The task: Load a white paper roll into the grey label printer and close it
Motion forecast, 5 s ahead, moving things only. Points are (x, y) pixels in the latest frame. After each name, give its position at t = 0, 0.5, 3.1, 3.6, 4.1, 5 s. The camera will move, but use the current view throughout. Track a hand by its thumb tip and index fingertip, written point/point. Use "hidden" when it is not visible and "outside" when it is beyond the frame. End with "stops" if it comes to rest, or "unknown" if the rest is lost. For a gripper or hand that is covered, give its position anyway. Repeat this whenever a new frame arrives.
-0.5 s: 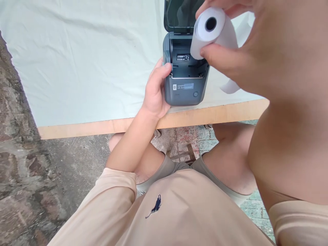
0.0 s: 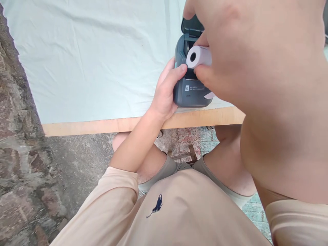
grey label printer: (194, 74) (195, 74) (191, 68) (190, 69) (192, 69) (189, 64)
white paper roll with narrow core: (201, 57) (205, 49) (193, 87) (189, 91) (193, 63) (260, 49)
left hand: (185, 58)/(192, 57) (187, 60)/(193, 59) (166, 65)/(179, 64) (169, 66)/(181, 69) (166, 57)/(188, 60) (173, 59)/(185, 54)
right hand: (191, 30)/(188, 8) outside/(203, 29) unknown

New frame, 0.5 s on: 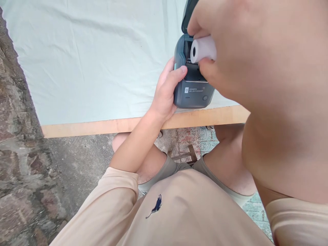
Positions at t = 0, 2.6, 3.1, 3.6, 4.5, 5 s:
grey label printer: (194, 74) (190, 68) (189, 70) (191, 70) (188, 64) (188, 66)
white paper roll with narrow core: (203, 50) (192, 87) (188, 91) (191, 64) (257, 49) (233, 70)
left hand: (186, 61)/(192, 59) (165, 65)/(178, 64) (168, 67)/(179, 70) (165, 57)/(186, 60) (172, 59)/(184, 54) (173, 61)/(182, 54)

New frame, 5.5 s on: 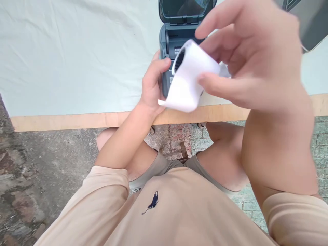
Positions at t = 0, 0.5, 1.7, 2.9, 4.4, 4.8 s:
grey label printer: (177, 55) (183, 66) (188, 69) (187, 66) stops
white paper roll with wide black core: (192, 67) (196, 54) (186, 77) (188, 55) (262, 14) (262, 14)
white paper roll with narrow core: (223, 70) (223, 70) (223, 70) (223, 70) (223, 70) (242, 60)
left hand: (169, 57)/(176, 54) (176, 61)/(179, 51) (165, 48)/(186, 48) (154, 44)/(186, 50) (177, 58)/(191, 53) (177, 55)/(190, 52)
right hand: (205, 75)/(202, 32) (205, 63)/(197, 37) unknown

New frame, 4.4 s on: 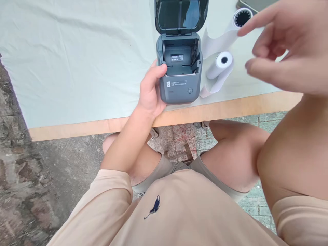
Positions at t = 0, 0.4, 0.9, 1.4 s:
white paper roll with narrow core: (219, 66) (226, 58) (199, 53) (190, 56)
left hand: (167, 62)/(180, 56) (167, 60)/(180, 55) (173, 67)/(180, 56) (173, 66)/(179, 58)
right hand: (267, 38)/(253, 27) (218, 76)/(207, 59) (184, 71)/(190, 39) (184, 71)/(185, 45)

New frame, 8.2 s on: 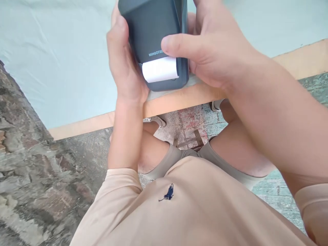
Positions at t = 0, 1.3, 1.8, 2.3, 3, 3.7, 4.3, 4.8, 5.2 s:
grey label printer: (158, 38) (151, 34) (155, 35) (155, 34) (154, 38) (144, 33) (143, 31) (137, 23) (147, 36)
white paper roll with wide black core: hidden hidden hidden hidden hidden hidden outside hidden (144, 20)
white paper roll with narrow core: hidden (149, 19) (159, 32) (157, 27) (160, 34) (213, 21) (208, 21) stops

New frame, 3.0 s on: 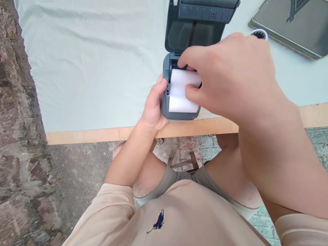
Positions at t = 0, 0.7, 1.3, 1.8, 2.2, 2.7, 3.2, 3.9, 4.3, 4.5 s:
grey label printer: (182, 87) (175, 83) (176, 82) (173, 77) (178, 86) (178, 87) (181, 85) stops
white paper roll with wide black core: (259, 36) (259, 36) (248, 44) (188, 100) (179, 78) (179, 82) (182, 81) (181, 103) (180, 101) (182, 79)
white paper roll with narrow core: (184, 83) (221, 81) (217, 80) stops
left hand: (165, 74)/(183, 73) (151, 70)/(178, 73) (153, 70)/(181, 70) (158, 73)/(175, 74) (162, 75)/(174, 70) (178, 94)/(173, 74) (170, 92)/(174, 77) (163, 76)/(176, 84) (160, 76)/(175, 77) (151, 73)/(174, 75)
right hand: (197, 81)/(193, 76) (220, 91)/(218, 79) (243, 61)/(247, 30) (193, 106)/(183, 90) (187, 73)/(178, 67) (181, 75)/(183, 80) outside (187, 82)/(178, 60) (189, 84)/(178, 47) (222, 17)/(199, 36)

